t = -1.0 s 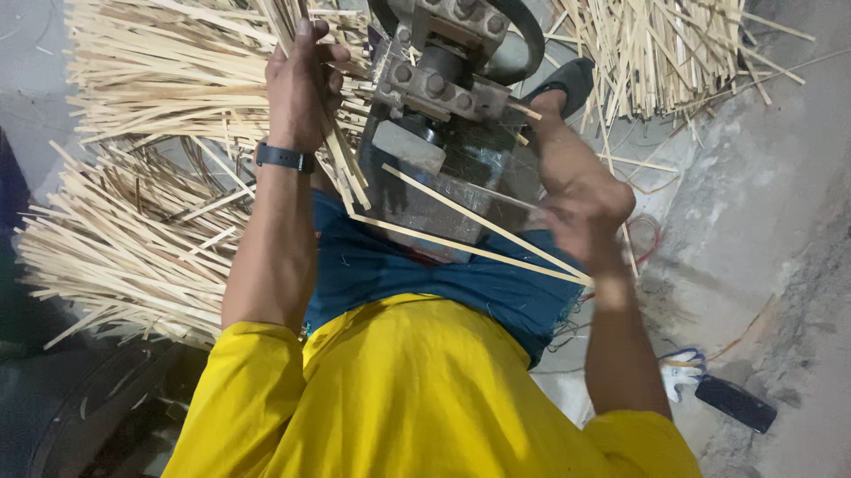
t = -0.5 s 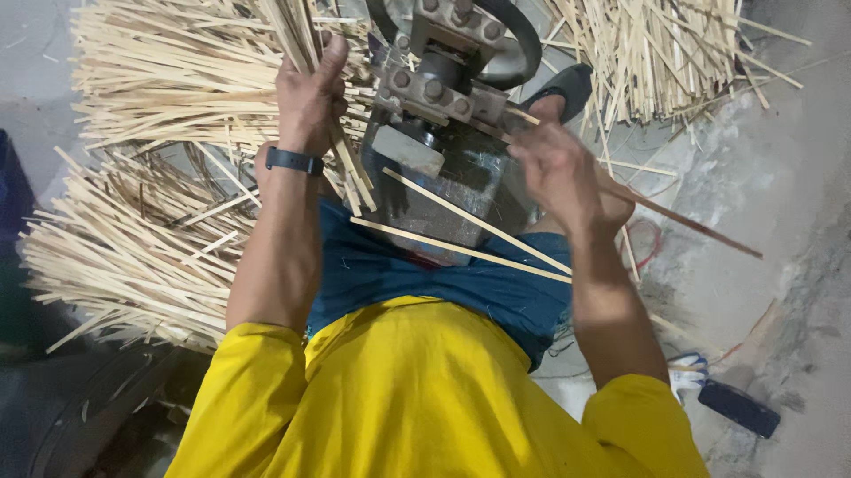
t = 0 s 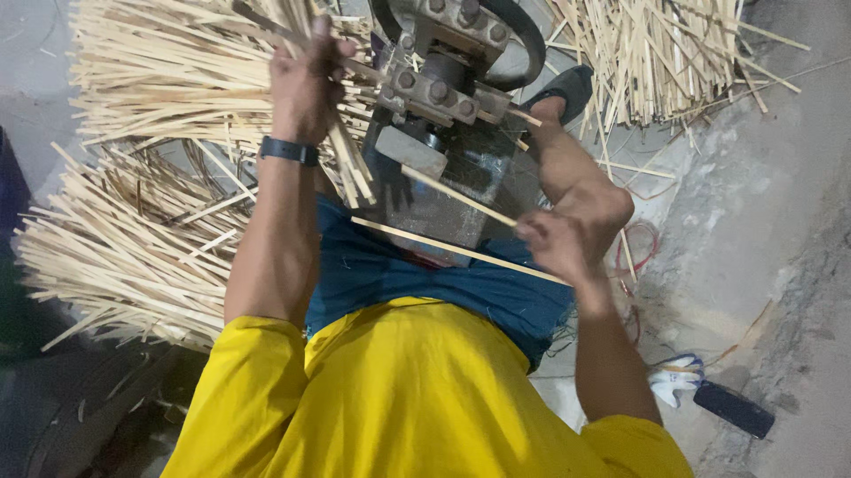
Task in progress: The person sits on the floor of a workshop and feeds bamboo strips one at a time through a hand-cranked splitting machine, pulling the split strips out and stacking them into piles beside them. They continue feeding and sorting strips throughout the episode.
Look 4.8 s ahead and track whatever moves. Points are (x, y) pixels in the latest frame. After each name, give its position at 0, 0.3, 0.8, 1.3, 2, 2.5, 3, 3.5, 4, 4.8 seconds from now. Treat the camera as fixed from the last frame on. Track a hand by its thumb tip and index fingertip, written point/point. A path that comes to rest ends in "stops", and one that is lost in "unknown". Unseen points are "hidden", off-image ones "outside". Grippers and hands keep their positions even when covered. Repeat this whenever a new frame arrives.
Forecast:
bundle of split bamboo strips: (316, 82) (263, 81) (304, 88) (305, 84) (303, 86) (125, 173) hidden hidden hidden hidden
single bamboo strip: (545, 239) (663, 222) (509, 136) hidden hidden hidden hidden hidden hidden hidden
single bamboo strip: (489, 259) (489, 259) (489, 257) (670, 213) (514, 137) hidden hidden hidden hidden hidden
left hand: (315, 23)/(323, 30) (240, 5)/(257, 20) (311, 35)/(314, 59) (311, 33)/(311, 50) (304, 34)/(314, 51) (143, 165)/(157, 184) (147, 238)/(64, 273) outside outside (295, 12)/outside
right hand: (525, 229)/(521, 224) (610, 186)/(615, 186) (469, 236)/(472, 223) (638, 194)/(642, 206) (512, 200)/(518, 186) (503, 190)/(481, 187) (494, 173)/(477, 169) (679, 267)/(732, 192) (595, 88)/(617, 45) (512, 76)/(536, 76)

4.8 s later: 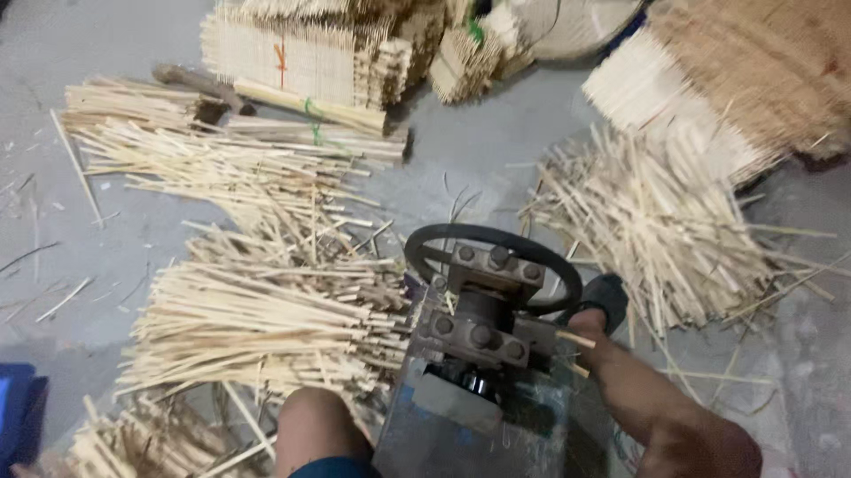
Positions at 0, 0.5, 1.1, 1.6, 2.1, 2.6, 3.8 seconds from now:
left hand: (348, 279)/(333, 218) (305, 351)/(309, 259) unknown
right hand: (552, 299)/(575, 296) (584, 286)/(605, 275) unknown

